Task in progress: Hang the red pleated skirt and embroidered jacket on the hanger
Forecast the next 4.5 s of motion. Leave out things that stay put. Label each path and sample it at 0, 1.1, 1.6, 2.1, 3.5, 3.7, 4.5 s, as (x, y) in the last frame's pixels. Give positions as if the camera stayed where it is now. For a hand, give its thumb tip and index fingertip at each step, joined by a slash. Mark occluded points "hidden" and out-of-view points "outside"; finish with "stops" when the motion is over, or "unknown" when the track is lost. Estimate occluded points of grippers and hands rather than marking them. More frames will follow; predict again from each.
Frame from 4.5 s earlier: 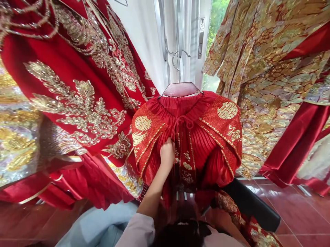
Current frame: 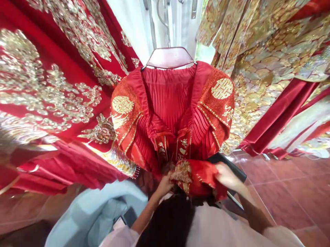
red pleated skirt: (173, 120) (173, 120) (173, 120) (173, 115) (172, 138) (173, 149) (170, 145)
red embroidered jacket: (199, 178) (269, 192) (222, 186) (216, 188) stops
left hand: (180, 181)/(181, 180) (210, 161)/(216, 161) (187, 179)/(195, 179) (176, 145)/(181, 142) (129, 121)/(127, 121) (144, 140)/(143, 138) (128, 108)/(123, 112)

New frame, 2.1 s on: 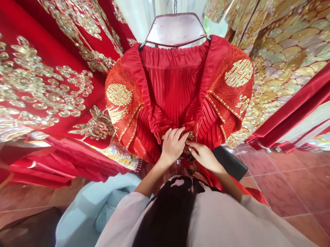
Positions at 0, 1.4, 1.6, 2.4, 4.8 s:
red pleated skirt: (178, 106) (177, 133) (177, 144) (175, 140) (183, 119)
left hand: (182, 140)/(186, 137) (128, 114)/(126, 114) (145, 135)/(145, 133) (126, 98)/(121, 104) (213, 22)/(224, 13)
right hand: (191, 145)/(186, 143) (238, 70)/(234, 69) (222, 104)/(223, 100) (256, 53)/(246, 69) (211, 58)/(199, 65)

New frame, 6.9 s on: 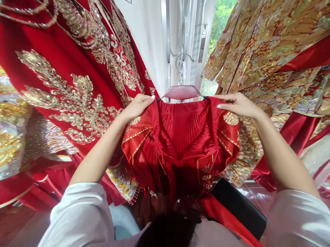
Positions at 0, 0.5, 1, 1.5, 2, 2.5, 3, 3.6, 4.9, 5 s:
left hand: (157, 98)/(147, 109) (155, 93)/(145, 107) (158, 87)/(145, 100) (156, 106)/(152, 111) (155, 106)/(147, 113) (151, 134)/(150, 138) (136, 125)/(139, 124) (171, 112)/(169, 114) (164, 95)/(156, 103) (165, 99)/(159, 103)

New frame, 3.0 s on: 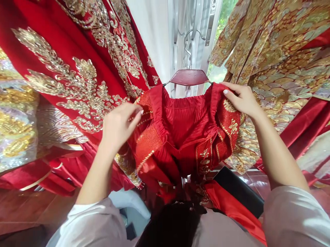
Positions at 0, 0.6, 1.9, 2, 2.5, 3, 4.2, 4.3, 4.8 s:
red pleated skirt: (186, 136) (188, 135) (189, 132) (187, 129) (192, 127) (191, 128) (189, 127) stops
left hand: (144, 111)/(146, 111) (178, 98)/(176, 100) (171, 79)/(162, 90) (173, 84)/(165, 90) (169, 87)/(165, 89) (152, 119)/(156, 114) (187, 157)/(187, 158) (187, 158)/(187, 159) (178, 163)/(181, 165)
right hand: (221, 92)/(216, 85) (213, 91)/(207, 82) (219, 87)/(222, 93) (222, 96)/(219, 101) (188, 143)/(187, 150) (185, 146)/(186, 147) (191, 127)/(188, 133) (192, 129)/(189, 134) (191, 129)/(189, 136)

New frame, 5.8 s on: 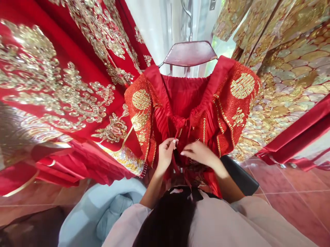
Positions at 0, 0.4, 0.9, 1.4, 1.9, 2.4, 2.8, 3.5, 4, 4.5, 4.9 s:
left hand: (176, 141)/(178, 141) (177, 145)/(178, 145) (189, 150)/(190, 152) (184, 138)/(183, 140) (183, 138)/(176, 137) (169, 139)/(171, 145) (161, 145)/(163, 149) (164, 174)/(154, 155) (130, 157)/(130, 153) (191, 142)/(192, 143) (124, 110)/(127, 111)
right hand: (181, 148)/(184, 153) (186, 127)/(186, 131) (183, 144)/(183, 144) (184, 145)/(184, 148) (184, 146)/(185, 149) (185, 146)/(185, 150) (183, 147)/(184, 150) (184, 150)/(186, 152) (188, 145)/(190, 147) (192, 144)/(192, 145) (232, 105)/(235, 110)

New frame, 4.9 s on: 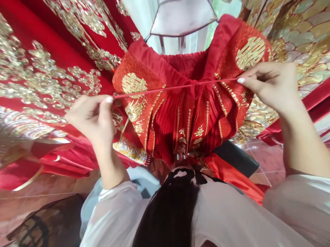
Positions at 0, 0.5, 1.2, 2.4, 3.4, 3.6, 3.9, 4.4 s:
red pleated skirt: (188, 99) (188, 101) (187, 104) (187, 108) (186, 106) (186, 107) (186, 109) (184, 103)
left hand: (112, 98)/(116, 98) (170, 95)/(155, 84) (176, 74)/(163, 73) (178, 73)/(178, 77) (165, 56)/(158, 73) (164, 58)/(158, 73) (163, 49)/(155, 55) (132, 26)/(123, 60)
right hand: (234, 83)/(236, 89) (209, 92)/(209, 90) (203, 66)/(207, 65) (181, 65)/(175, 67) (202, 45)/(205, 61) (205, 50)/(208, 64) (236, 26)/(235, 33) (232, 30)/(252, 42)

